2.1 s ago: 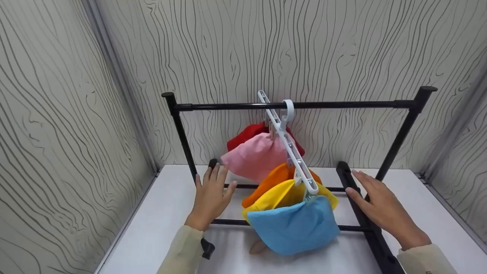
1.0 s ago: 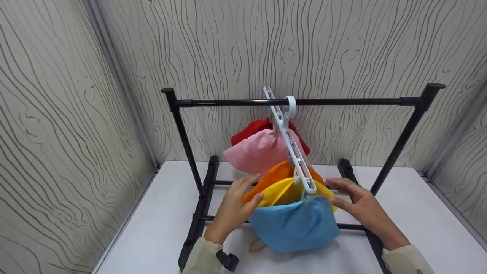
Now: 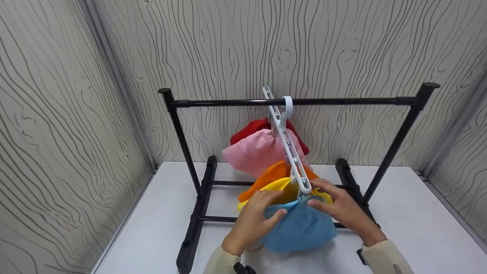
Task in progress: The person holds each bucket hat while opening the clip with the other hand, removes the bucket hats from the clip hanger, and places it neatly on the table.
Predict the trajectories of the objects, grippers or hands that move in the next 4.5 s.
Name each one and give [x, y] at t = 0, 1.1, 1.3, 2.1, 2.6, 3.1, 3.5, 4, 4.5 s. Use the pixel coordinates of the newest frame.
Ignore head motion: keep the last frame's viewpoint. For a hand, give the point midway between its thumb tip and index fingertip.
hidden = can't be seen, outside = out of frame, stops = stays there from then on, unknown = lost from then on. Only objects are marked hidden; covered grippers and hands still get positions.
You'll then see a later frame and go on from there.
left hand: [290, 207] [299, 211] stops
right hand: [313, 198] [308, 199] [307, 201] [306, 200] stops

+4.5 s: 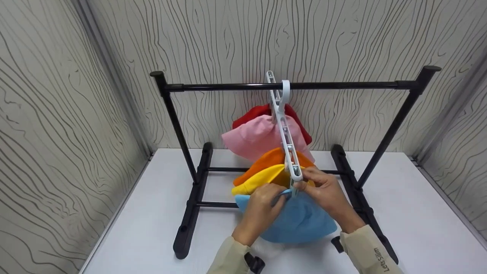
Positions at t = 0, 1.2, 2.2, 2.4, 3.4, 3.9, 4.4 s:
light blue bucket hat: [294, 218] [293, 219] [293, 221] [292, 221] [288, 224] stops

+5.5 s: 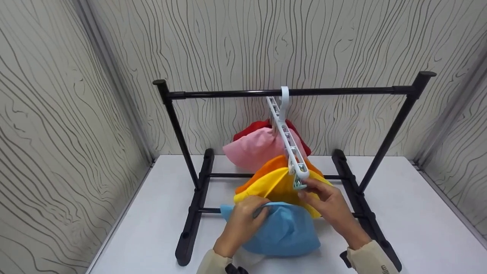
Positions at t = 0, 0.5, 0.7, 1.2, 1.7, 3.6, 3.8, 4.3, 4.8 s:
light blue bucket hat: [279, 230] [267, 230] [263, 230] [251, 227] [238, 225] hidden [191, 216] [180, 217] [173, 217]
left hand: [277, 212] [264, 211] [261, 210] [245, 206] [230, 204] unknown
right hand: [306, 193] [309, 199] [312, 199] [319, 202] [323, 205] [324, 213] [324, 213] [326, 215] [328, 216]

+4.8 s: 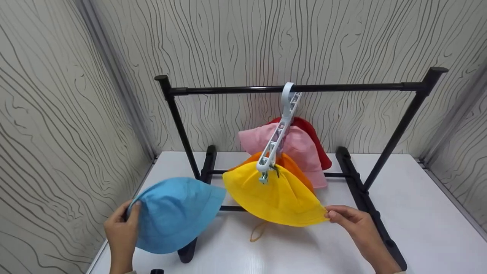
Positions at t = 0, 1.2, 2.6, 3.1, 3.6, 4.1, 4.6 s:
light blue bucket hat: [175, 214] [160, 221] stops
left hand: [145, 206] [134, 217] [145, 244] unknown
right hand: [332, 215] [335, 218] [333, 226] [335, 228] [337, 229] [341, 229] [345, 224]

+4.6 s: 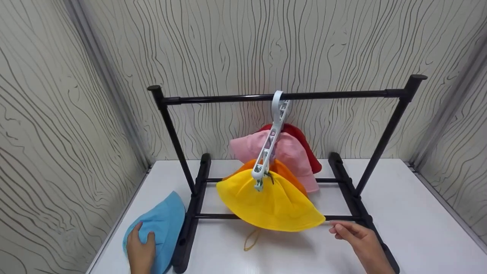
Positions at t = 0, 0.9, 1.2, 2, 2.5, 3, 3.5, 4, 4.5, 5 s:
left hand: [152, 234] [196, 200] [215, 190] [252, 176] [261, 173] [266, 173] [269, 174] [271, 178] [274, 179] [277, 180]
right hand: [338, 229] [335, 206] [330, 198] [314, 184] [300, 173] [292, 170] [289, 170] [287, 171] [283, 171] [281, 173]

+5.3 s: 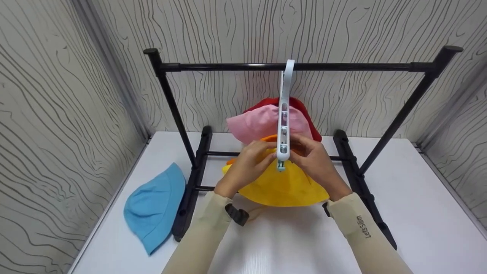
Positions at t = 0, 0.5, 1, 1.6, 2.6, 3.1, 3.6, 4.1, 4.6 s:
yellow bucket hat: [282, 181] [282, 183] [281, 187] [281, 187] [279, 189] [278, 191] stops
left hand: [285, 159] [287, 160] [288, 161] [289, 163] [288, 164] [287, 166] [288, 168] [286, 169] [284, 172]

